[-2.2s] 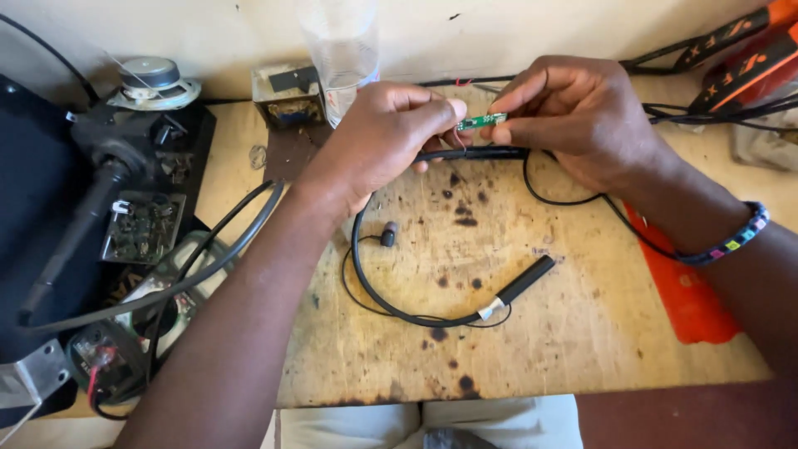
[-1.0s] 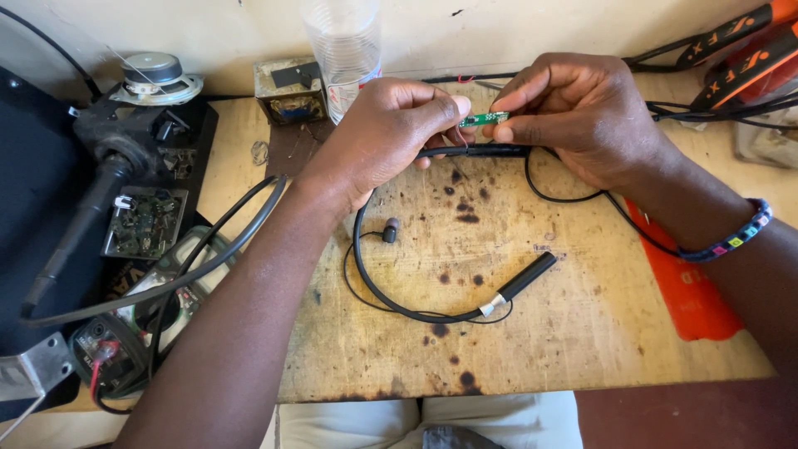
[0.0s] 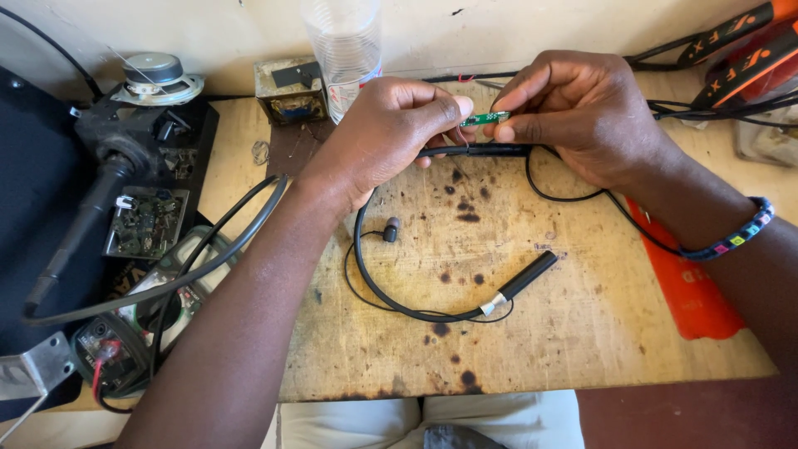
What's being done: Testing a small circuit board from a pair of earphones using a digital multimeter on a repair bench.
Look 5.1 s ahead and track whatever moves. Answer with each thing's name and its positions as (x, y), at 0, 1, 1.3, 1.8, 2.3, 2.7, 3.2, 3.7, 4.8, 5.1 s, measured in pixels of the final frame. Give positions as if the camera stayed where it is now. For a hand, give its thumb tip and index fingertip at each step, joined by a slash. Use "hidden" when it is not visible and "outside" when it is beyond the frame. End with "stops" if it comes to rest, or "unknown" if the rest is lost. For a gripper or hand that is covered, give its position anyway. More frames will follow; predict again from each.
left hand: (475, 103)/(477, 129) (474, 120)/(475, 134) (476, 122)/(475, 134) (476, 122)/(474, 133) (472, 106)/(476, 133) stops

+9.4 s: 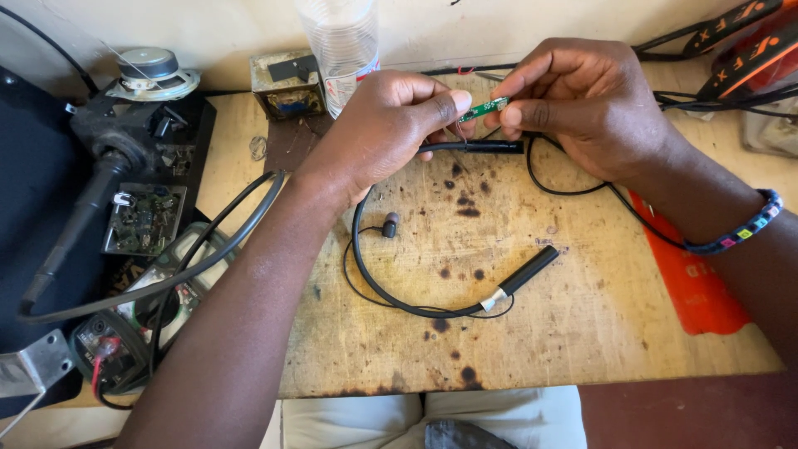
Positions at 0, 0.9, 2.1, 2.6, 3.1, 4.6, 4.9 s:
small green circuit board: (483, 109) (491, 102) (491, 98) (492, 96) (493, 97) (472, 88) (473, 92)
black charging cable: (638, 220) (637, 215) (639, 213) (639, 213) (640, 213) (602, 217) (599, 216)
left hand: (470, 97)/(475, 128) (468, 98)/(478, 129) (471, 123)/(468, 125) (465, 119)/(466, 124) (474, 112)/(468, 126) (451, 104)/(478, 72) (456, 104)/(484, 73)
right hand: (506, 119)/(502, 97) (514, 107)/(511, 84) (515, 98)/(511, 79) (515, 95)/(511, 78) (515, 101)/(508, 80) (509, 102)/(498, 94) (507, 103)/(496, 97)

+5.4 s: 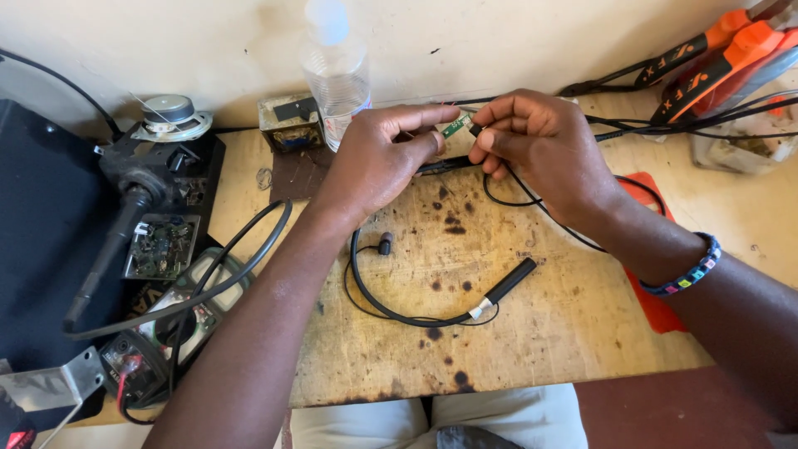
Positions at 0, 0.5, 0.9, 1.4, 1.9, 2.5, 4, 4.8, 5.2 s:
small green circuit board: (454, 126) (454, 126) (456, 132) (457, 138) (462, 135) (470, 159) (466, 176) stops
black neckband earphones: (358, 274) (358, 275) (357, 276) (356, 278) (356, 277) (357, 282) (366, 327) stops
black charging cable: (567, 231) (566, 230) (568, 233) (571, 237) (580, 230) (597, 236) (574, 285) stops
left hand: (442, 138)/(460, 110) (444, 139)/(460, 109) (451, 150)/(457, 123) (454, 153)/(459, 132) (465, 176)/(470, 120) (469, 196)/(461, 187) (430, 122)/(441, 115) (433, 133)/(434, 145) (422, 123)/(428, 136)
right hand: (483, 136)/(473, 131) (483, 136)/(473, 130) (477, 138)/(470, 130) (476, 145)/(469, 131) (481, 139)/(472, 121) (484, 150)/(481, 150) (227, 292)/(247, 259) (239, 251)/(226, 212) (166, 359)/(168, 368)

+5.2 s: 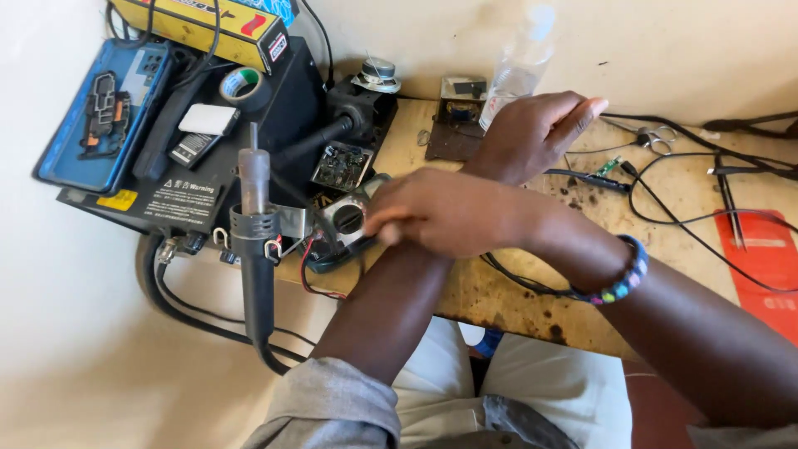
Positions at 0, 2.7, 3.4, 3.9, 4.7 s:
teal digital multimeter: (345, 222) (716, 72) (446, 101) (460, 120) (457, 135)
left hand: (595, 110)/(587, 126) outside/(738, 24) (450, 51)/(487, 73) (503, 90)/(488, 97) (479, 71)/(453, 104)
right hand: (375, 224)/(363, 236) (605, 197)/(603, 185) (502, 150)/(500, 119) (512, 158)/(507, 149) (487, 151)/(492, 144)

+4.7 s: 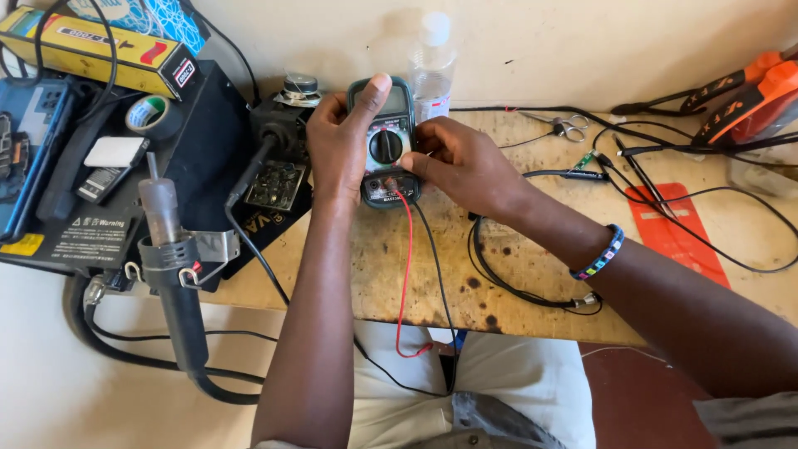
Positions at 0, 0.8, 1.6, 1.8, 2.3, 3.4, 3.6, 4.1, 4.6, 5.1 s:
red test lead: (407, 274) (407, 274) (407, 274) (407, 274) (407, 274) (407, 274) (407, 274) (407, 274) (432, 276) (410, 272)
black test lead: (441, 281) (441, 281) (441, 281) (441, 281) (441, 281) (441, 281) (441, 281) (441, 281) (437, 310) hidden
left hand: (380, 82)/(365, 116) (349, 75)/(378, 91) (356, 76)/(365, 112) (351, 75)/(345, 122) (359, 76)/(352, 123) (363, 76)/(365, 97) stops
right hand: (403, 158)/(411, 150) (426, 171)/(402, 155) (427, 171)/(413, 164) (422, 171)/(410, 166) (423, 161)/(411, 146) (386, 150)/(388, 152) (384, 147)/(385, 153) (429, 217)/(385, 226) (435, 220)/(397, 233) (418, 224)/(415, 233)

